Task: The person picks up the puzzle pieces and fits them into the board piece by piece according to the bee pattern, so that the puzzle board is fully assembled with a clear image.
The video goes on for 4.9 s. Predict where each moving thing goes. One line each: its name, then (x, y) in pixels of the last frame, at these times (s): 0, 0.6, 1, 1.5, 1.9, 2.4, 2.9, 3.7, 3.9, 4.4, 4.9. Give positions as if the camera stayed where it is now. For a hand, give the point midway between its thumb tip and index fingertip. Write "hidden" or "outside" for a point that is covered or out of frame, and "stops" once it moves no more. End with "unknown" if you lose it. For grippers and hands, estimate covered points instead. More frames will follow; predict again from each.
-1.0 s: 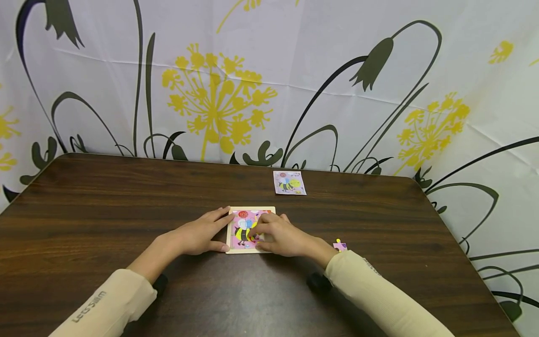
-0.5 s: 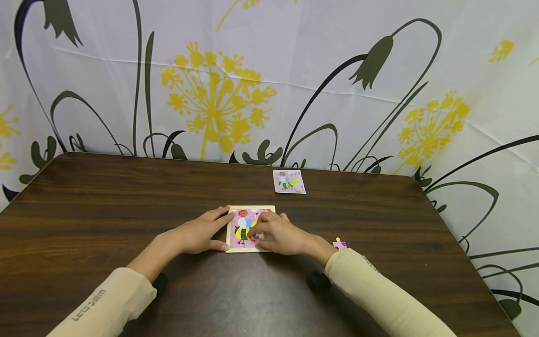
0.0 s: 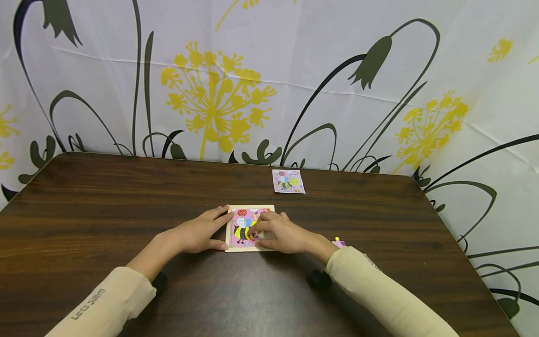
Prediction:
pink and yellow corner puzzle piece: (339, 243) (339, 243) (339, 243) (339, 243) (340, 247) (340, 247) (339, 247) (337, 246) (337, 246) (331, 242) (307, 238)
right hand: (243, 239) (249, 237) (264, 238) (296, 235) (323, 242) (328, 248) (328, 248) (329, 247) (328, 247) (322, 241) (299, 238)

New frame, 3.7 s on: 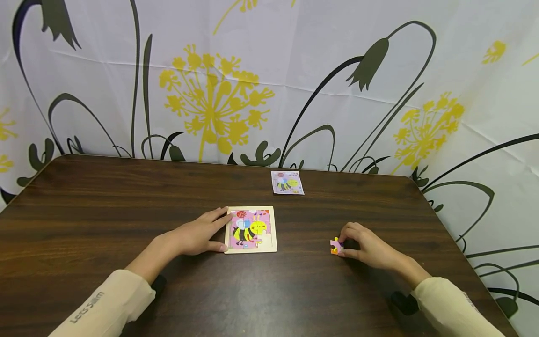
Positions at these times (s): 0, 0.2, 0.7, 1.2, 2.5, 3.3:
pink and yellow corner puzzle piece: (336, 247) (336, 246) (330, 242) (306, 240) (262, 240) (262, 241)
right hand: (328, 248) (327, 248) (321, 242) (298, 239) (258, 240) (257, 240)

